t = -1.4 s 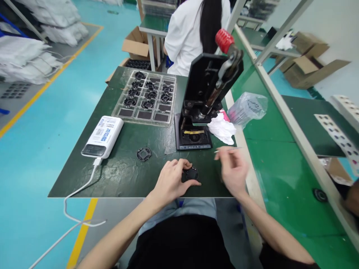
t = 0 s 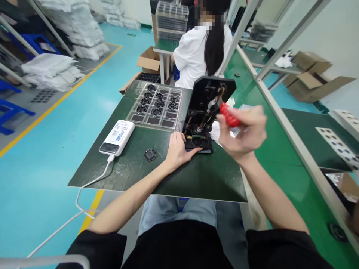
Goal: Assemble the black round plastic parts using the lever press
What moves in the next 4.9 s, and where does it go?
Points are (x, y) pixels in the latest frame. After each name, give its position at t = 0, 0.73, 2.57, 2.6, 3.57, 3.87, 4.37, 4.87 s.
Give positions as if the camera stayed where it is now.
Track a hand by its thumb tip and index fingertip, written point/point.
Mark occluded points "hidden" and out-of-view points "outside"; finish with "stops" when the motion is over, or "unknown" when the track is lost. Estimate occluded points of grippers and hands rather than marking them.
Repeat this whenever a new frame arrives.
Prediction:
black round plastic part: hidden hidden (195, 169) (195, 169) (200, 173) (203, 173) (196, 176) (197, 175)
press lever with red handle: (230, 116) (220, 66) stops
thin white applicator stick: hidden hidden (280, 138) (280, 138) (218, 157) (214, 166) (205, 171) (201, 173)
left hand: (200, 148)/(185, 142) (187, 137)/(179, 135) (197, 176)/(198, 164) (197, 176)/(198, 164) (197, 178)/(204, 166) (197, 175)/(198, 161) (199, 180)/(199, 165) (197, 178)/(200, 165)
right hand: (213, 117)/(217, 109) (222, 123)/(224, 135) unknown

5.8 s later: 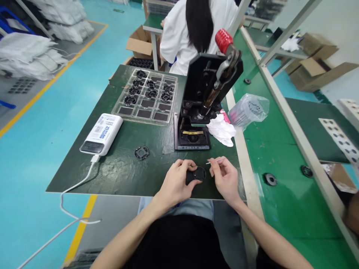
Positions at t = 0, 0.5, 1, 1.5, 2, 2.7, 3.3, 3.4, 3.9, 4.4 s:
black round plastic part: (199, 175) (199, 175) (196, 176) (195, 176) (194, 177) (201, 175) (200, 177) (194, 175) (193, 137) (194, 138)
black round plastic part: (270, 179) (270, 179) (270, 179) (270, 179) (270, 179) (283, 220) (272, 211) (273, 217) (224, 185) (219, 184)
thin white applicator stick: (209, 163) (215, 162) (202, 170) (199, 174) (199, 173) hidden hidden hidden hidden hidden
left hand: (196, 180)/(196, 170) (197, 180)/(195, 169) (196, 181)/(194, 167) (196, 180)/(194, 167) (195, 179)/(194, 166) (196, 180)/(196, 166) (201, 182)/(206, 169) (194, 181)/(204, 169) (194, 143)/(197, 134) (190, 146)/(188, 139)
right hand: (209, 164)/(207, 170) (213, 166)/(216, 152) (201, 169)/(201, 175) (199, 172)/(196, 175) (200, 173)/(196, 176) (292, 225)/(285, 223) (267, 208)/(266, 211) (277, 210)/(273, 214) (229, 181)/(223, 181) unknown

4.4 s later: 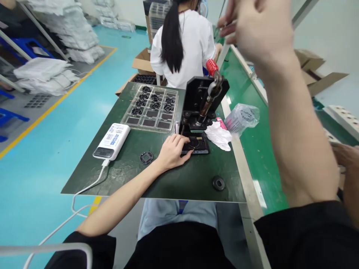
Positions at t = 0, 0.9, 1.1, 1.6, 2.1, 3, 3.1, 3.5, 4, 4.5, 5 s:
black round plastic part: (194, 143) (193, 143) (193, 143) (193, 143) (189, 146) (251, 147) (283, 154) (291, 156) (300, 159) stops
black round plastic part: (218, 183) (218, 183) (218, 183) (218, 183) (218, 183) (221, 184) (221, 183) (199, 170) (193, 174) stops
press lever with red handle: (212, 67) (226, 114) (224, 114) (253, 47) (212, 67) stops
thin white applicator stick: hidden hidden hidden hidden hidden hidden hidden (302, 156) (198, 137) (204, 154) (204, 168)
left hand: (190, 150)/(189, 144) (191, 150)/(179, 136) (191, 150)/(179, 136) (191, 150)/(179, 137) (192, 153)/(179, 145) (222, 190)/(223, 180) (222, 190)/(223, 181) (197, 168)/(195, 175) (192, 180)/(195, 169) (194, 182)/(194, 166) (194, 179)/(193, 163)
right hand: outside/(247, 40) (210, 131)/(208, 123) (205, 132)/(205, 126) (226, 69)/(214, 85) (199, 148)/(192, 150) (255, 152)/(248, 152) (281, 155)/(274, 157) (297, 156)/(298, 162) (200, 136)/(195, 139) (206, 154)/(201, 155) (203, 168)/(199, 170)

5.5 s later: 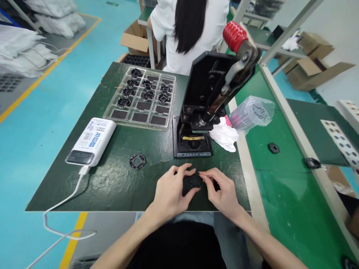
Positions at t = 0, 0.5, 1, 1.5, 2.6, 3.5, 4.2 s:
thin white applicator stick: (204, 175) (226, 169) (209, 170) (201, 175) (200, 175) (201, 174) (222, 164)
left hand: (194, 187)/(192, 166) (194, 188)/(191, 170) (194, 189)/(191, 172) stops
right hand: (204, 175)/(199, 177) (229, 172)/(226, 166) (206, 172)/(202, 171) (202, 175)/(196, 176) (202, 173)/(198, 174) (200, 175)/(196, 178) (230, 167)/(220, 165)

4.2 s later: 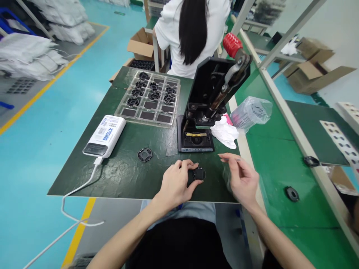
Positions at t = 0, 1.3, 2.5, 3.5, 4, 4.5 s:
black round plastic part: (311, 161) (311, 161) (224, 160) (198, 138) stops
black round plastic part: (198, 175) (190, 173) (203, 176) (192, 179) stops
press lever with red handle: (232, 45) (232, 45) (232, 45) (232, 45) (232, 45) (281, 13)
left hand: (199, 180)/(195, 166) (198, 173)/(191, 161) (203, 178)/(207, 171) (190, 183)/(193, 168) (187, 162)/(189, 144) (185, 162)/(186, 142)
right hand: (230, 159)/(221, 158) (314, 163)/(318, 162) (226, 166)/(230, 154) (197, 144)/(195, 135) unknown

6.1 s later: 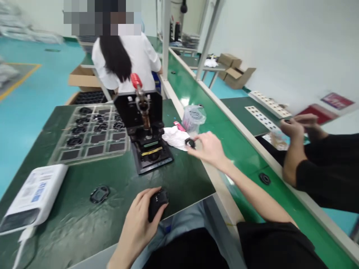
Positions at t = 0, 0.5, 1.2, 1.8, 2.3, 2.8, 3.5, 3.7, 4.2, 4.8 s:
black round plastic part: (190, 143) (248, 134) (229, 142) (229, 142) hidden hidden hidden hidden hidden hidden
black round plastic part: (159, 202) (164, 197) (157, 196) (157, 194) (158, 193) (158, 194) (156, 195) (158, 194) stops
thin white applicator stick: hidden hidden (153, 153) (152, 154) (166, 163) (162, 184) (160, 184) (171, 169) (167, 178) (164, 181)
right hand: (187, 146)/(194, 142) (245, 127)/(253, 133) (152, 152)/(151, 155) (149, 154)/(149, 155) (163, 163)/(163, 166) (161, 185)/(161, 188) (157, 185)/(161, 193) (169, 171)/(169, 176) (163, 180)/(162, 178) (163, 182)/(161, 185)

